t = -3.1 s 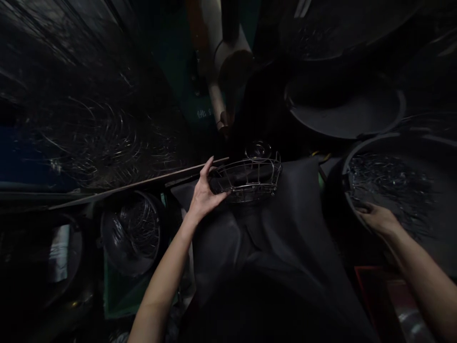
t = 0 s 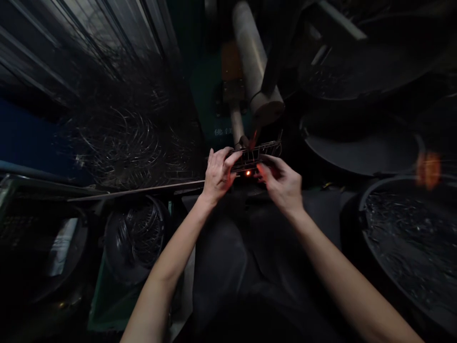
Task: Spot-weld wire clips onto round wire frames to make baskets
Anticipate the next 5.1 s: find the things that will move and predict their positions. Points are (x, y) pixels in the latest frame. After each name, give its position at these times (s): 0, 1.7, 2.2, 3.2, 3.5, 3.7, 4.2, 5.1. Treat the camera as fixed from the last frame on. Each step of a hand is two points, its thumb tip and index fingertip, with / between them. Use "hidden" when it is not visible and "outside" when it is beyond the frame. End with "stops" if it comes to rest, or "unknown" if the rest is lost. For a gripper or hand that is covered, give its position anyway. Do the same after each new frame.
round wire basket frame: (250, 159) (255, 202) (239, 195) (261, 186) (258, 175) (257, 169) (256, 165) (252, 154)
small wire clip: hidden hidden hidden (259, 182) (255, 173) (255, 167) (254, 164) (249, 157)
left hand: (234, 169)/(240, 153) (232, 210)/(218, 180) (221, 206)/(207, 173) (236, 192)/(251, 176) (235, 185)/(247, 168) (234, 179)/(246, 162) (235, 174)/(246, 156) (232, 167)/(243, 150)

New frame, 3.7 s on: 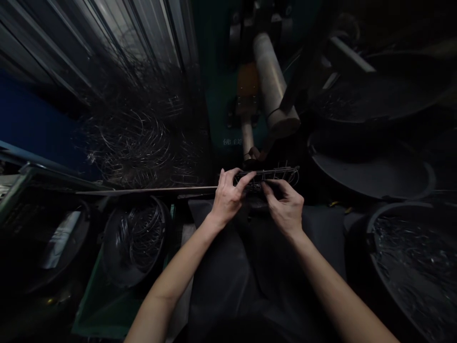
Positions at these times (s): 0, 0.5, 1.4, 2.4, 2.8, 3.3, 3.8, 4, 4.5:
round wire basket frame: (263, 180) (263, 175) (259, 165) (256, 212) (260, 210) (263, 216) (268, 205) (268, 198) (260, 184)
small wire clip: (261, 178) (260, 175) (255, 167) hidden hidden hidden hidden hidden hidden
small wire clip: hidden hidden hidden hidden hidden hidden (288, 205) (271, 192) (263, 182)
left hand: (239, 188)/(252, 172) (240, 183)/(253, 166) (238, 175)/(250, 160) (237, 225)/(221, 191) (239, 215)/(241, 185) (243, 219)/(255, 188) (242, 208)/(262, 186) (241, 203)/(261, 185) (240, 193)/(255, 176)
right hand: (264, 185)/(263, 184) (263, 180)/(262, 179) (259, 172)/(258, 170) unknown

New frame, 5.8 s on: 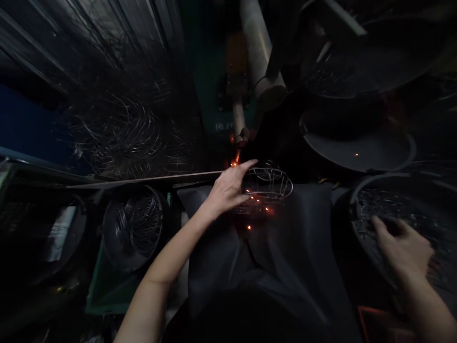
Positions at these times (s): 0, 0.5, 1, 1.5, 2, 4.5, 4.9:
round wire basket frame: (260, 185) (258, 199) (262, 180) (254, 171) (255, 161) (256, 175) (257, 172)
small wire clip: hidden hidden hidden (255, 168) (254, 159) hidden hidden
left hand: (247, 188)/(254, 163) (237, 210)/(228, 178) (237, 191)/(245, 164) (237, 180)/(248, 165) (237, 169)/(249, 154) (233, 185)/(237, 161) (237, 183)/(247, 160)

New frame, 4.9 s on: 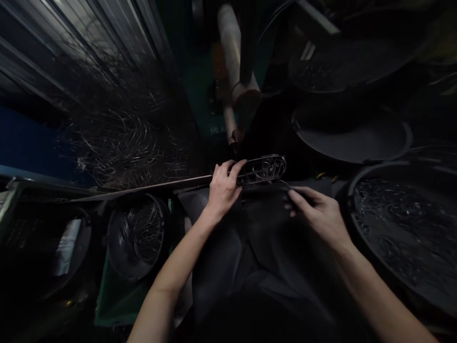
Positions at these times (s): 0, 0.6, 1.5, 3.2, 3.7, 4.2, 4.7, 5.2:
round wire basket frame: (254, 171) (249, 169) (246, 159) (258, 191) (261, 192) (252, 173) (249, 168) (246, 159)
small wire clip: (285, 186) (254, 167) (250, 158) hidden hidden hidden hidden hidden
small wire clip: hidden hidden hidden hidden hidden (284, 180) (253, 168) (249, 160)
left hand: (235, 184)/(243, 161) (234, 180)/(243, 162) (234, 171)/(239, 153) (239, 202)/(232, 171) (242, 201)/(230, 168) (235, 184)/(244, 162) (234, 179)/(243, 160) (233, 170)/(240, 152)
right hand: (297, 200)/(293, 199) (255, 171)/(255, 172) (252, 162)/(252, 163) unknown

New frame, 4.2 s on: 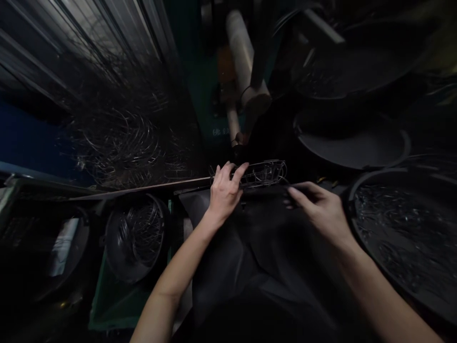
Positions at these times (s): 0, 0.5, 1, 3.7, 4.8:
round wire basket frame: (253, 175) (250, 170) (248, 161) (252, 177) (249, 164)
small wire clip: (285, 183) (254, 170) (251, 162) hidden hidden
small wire clip: hidden hidden hidden (283, 188) (251, 166)
left hand: (236, 185)/(246, 164) (235, 181)/(245, 162) (235, 172)/(242, 154) (246, 187)/(244, 166) (242, 176)/(242, 158)
right hand: (292, 192)/(291, 191) (257, 175)/(256, 174) (255, 166)/(254, 165) (289, 195)/(288, 193) (252, 169)/(253, 170)

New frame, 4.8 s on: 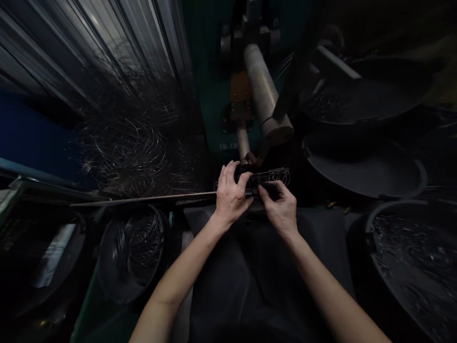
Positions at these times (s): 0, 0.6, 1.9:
round wire basket frame: (256, 181) (256, 177) (263, 190)
left hand: (248, 192)/(249, 174) (249, 186)/(251, 169) (254, 200)/(247, 175)
right hand: (259, 187)/(260, 187) (259, 183)/(261, 184) (316, 224)/(315, 220)

